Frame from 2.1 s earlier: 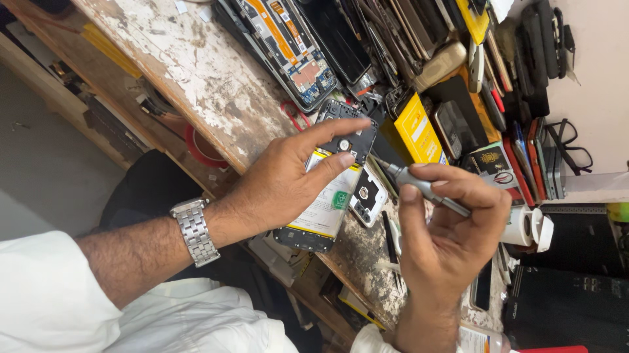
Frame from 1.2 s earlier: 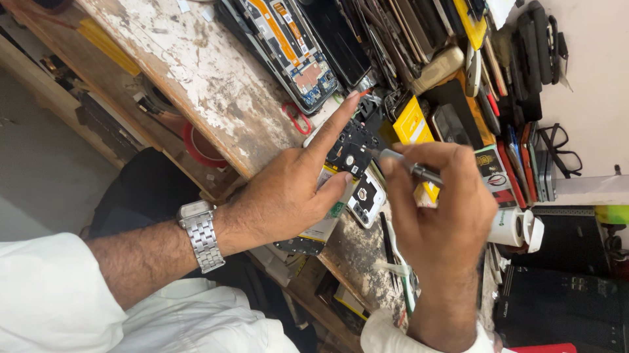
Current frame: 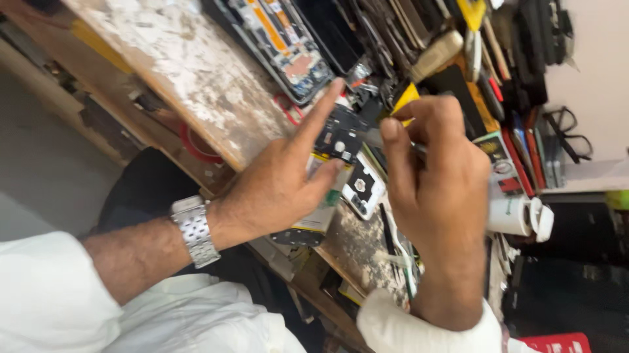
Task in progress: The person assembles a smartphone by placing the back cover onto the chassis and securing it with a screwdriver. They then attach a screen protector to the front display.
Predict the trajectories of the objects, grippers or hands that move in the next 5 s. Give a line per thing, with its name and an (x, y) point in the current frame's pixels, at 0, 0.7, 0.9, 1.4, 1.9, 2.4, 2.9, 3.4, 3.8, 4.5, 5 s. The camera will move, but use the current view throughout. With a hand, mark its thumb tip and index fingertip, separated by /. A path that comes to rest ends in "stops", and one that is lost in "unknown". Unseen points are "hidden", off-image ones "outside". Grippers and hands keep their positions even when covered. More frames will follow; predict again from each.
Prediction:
open smartphone with exposed battery: (321, 176) (326, 169) (323, 158) (325, 161) (328, 165) (329, 171) (328, 171) (328, 172) (330, 180) stops
silver precision screwdriver: (403, 139) (430, 157) (408, 175) (399, 171) (420, 184) (409, 190) (406, 195) (406, 199) (439, 183) (427, 176) (424, 175)
left hand: (337, 166)/(330, 73) (331, 149)/(314, 64) (328, 140)/(300, 58) (331, 141)/(311, 61) (341, 152)/(351, 137) (354, 163)/(353, 158) (351, 164)/(351, 161) (352, 167)/(353, 162) (351, 168)/(349, 84) (345, 174)/(341, 85) (346, 174)/(340, 85)
right hand: (378, 135)/(399, 112) (416, 151)/(454, 142) (402, 172)/(429, 165) (393, 167)/(415, 161) (414, 180)/(444, 178) (405, 189)/(444, 189) (401, 197)/(438, 195) (394, 202)/(435, 201) (436, 183)/(475, 193) (418, 177)/(460, 182) (414, 178)/(450, 184)

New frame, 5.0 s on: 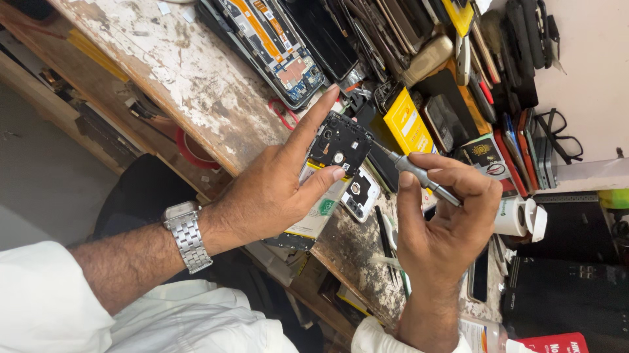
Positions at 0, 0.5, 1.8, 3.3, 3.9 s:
open smartphone with exposed battery: (319, 181) (318, 182) (317, 182) (319, 169) (318, 172)
silver precision screwdriver: (416, 173) (414, 172) (411, 144) (385, 175) (406, 194)
left hand: (338, 173)/(330, 84) (337, 175)/(328, 86) (336, 172)/(324, 80) (338, 166)/(345, 117) (345, 165)/(349, 155)
right hand: (406, 175)/(441, 181) (405, 173)/(439, 179) (413, 131)/(434, 112) (377, 171)/(398, 166) (400, 197)/(440, 202)

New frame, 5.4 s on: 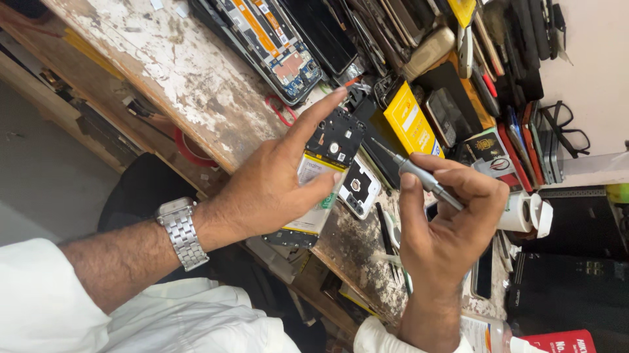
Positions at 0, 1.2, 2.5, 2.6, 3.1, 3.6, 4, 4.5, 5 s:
silver precision screwdriver: (418, 174) (406, 142) (416, 149) (396, 160) (406, 175) (398, 193) (397, 194) (395, 198) (414, 185)
left hand: (334, 180)/(337, 92) (326, 181)/(325, 84) (324, 168)/(316, 71) (323, 165)/(314, 72) (328, 164)/(340, 122) (343, 170)/(342, 166) (342, 173)/(340, 168) (341, 174)/(340, 169) (337, 172)/(337, 85)
right hand: (409, 175)/(448, 181) (410, 129)/(430, 112) (405, 140)/(431, 133) (391, 153)/(414, 146) (396, 170)/(425, 164) (389, 196)/(428, 190) (386, 198)/(426, 192) (386, 201)/(425, 198) (406, 186)/(446, 192)

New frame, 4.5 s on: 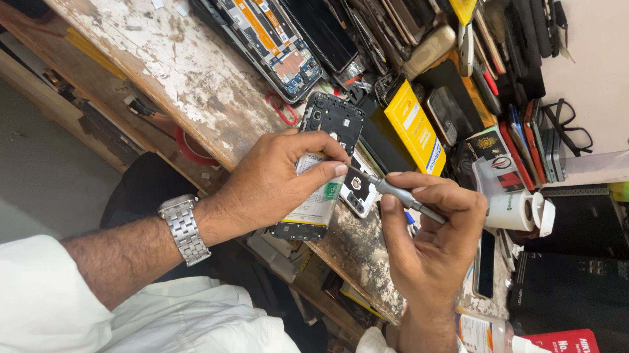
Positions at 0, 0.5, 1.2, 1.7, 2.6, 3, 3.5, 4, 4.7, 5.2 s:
open smartphone with exposed battery: (316, 167) (316, 167) (316, 169) (315, 171) (312, 172) (313, 171) (312, 174) (307, 153) (310, 156) (315, 161)
silver precision screwdriver: (397, 193) (416, 180) (400, 150) (368, 145) (358, 128) (352, 126) (347, 119) (427, 131) (391, 157) (398, 176)
left hand: (343, 170)/(341, 165) (338, 167)/(338, 79) (327, 171)/(302, 61) (327, 174)/(308, 63) (325, 175)/(300, 67) (321, 175)/(296, 73) (329, 176)/(306, 67) (316, 148)/(273, 48) (320, 151)/(295, 53) (341, 155)/(347, 145)
right hand: (388, 197)/(427, 193) (408, 181)/(449, 186) (386, 148)/(429, 149) (358, 149)/(393, 146) (352, 103)/(370, 80) (345, 119)/(356, 95) (348, 108)/(364, 80) (420, 124)/(446, 112) (383, 153)/(402, 145) (390, 176)/(422, 172)

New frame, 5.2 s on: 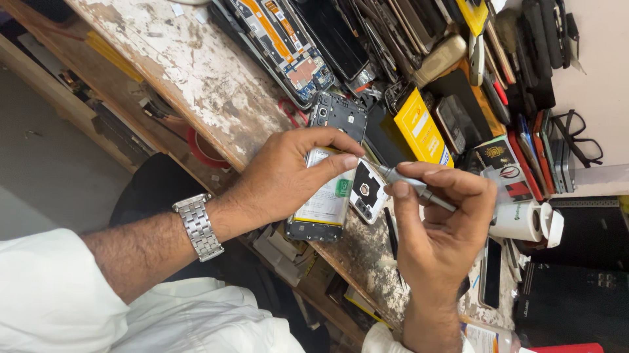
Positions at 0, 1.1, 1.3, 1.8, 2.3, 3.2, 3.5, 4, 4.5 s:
silver precision screwdriver: (410, 184) (406, 190) (405, 190) (407, 190) (418, 186) (402, 160) stops
left hand: (353, 162)/(359, 153) (346, 160)/(349, 157) (346, 159)/(347, 156) (346, 160)/(346, 159) (343, 151)/(345, 148) (341, 192)/(346, 189) (341, 186)/(343, 185) (339, 185)/(343, 183) (344, 183)/(348, 183)
right hand: (402, 184)/(435, 181) (398, 192)/(433, 187) (399, 191)/(433, 188) (398, 193)/(432, 190) (407, 186)/(440, 188) (402, 146)/(426, 129) (395, 154)/(419, 133) (393, 160)/(410, 132) (397, 158)/(418, 140)

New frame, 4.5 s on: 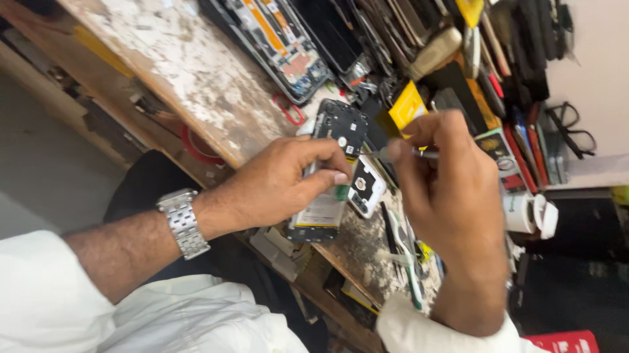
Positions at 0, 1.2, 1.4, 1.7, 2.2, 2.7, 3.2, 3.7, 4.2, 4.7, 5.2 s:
silver precision screwdriver: (400, 153) (401, 197) (404, 197) (406, 196) (400, 196) (403, 195) (401, 195) (401, 195) (438, 179) (412, 167) (404, 166)
left hand: (340, 177)/(345, 176) (344, 159)/(354, 162) (345, 156)/(355, 160) (344, 157)/(353, 161) (343, 160)/(354, 163) (343, 162)/(353, 163) (343, 163)/(351, 164) (343, 167)/(350, 167) (348, 183)/(348, 181) stops
right hand: (393, 150)/(414, 132) (391, 199)/(428, 201) (393, 198)/(431, 200) (396, 198)/(433, 202) (389, 197)/(425, 198) (392, 196)/(428, 198) (392, 195)/(430, 197) (392, 197)/(428, 201) (430, 181)/(469, 190) (403, 174)/(436, 174) (397, 171)/(431, 169)

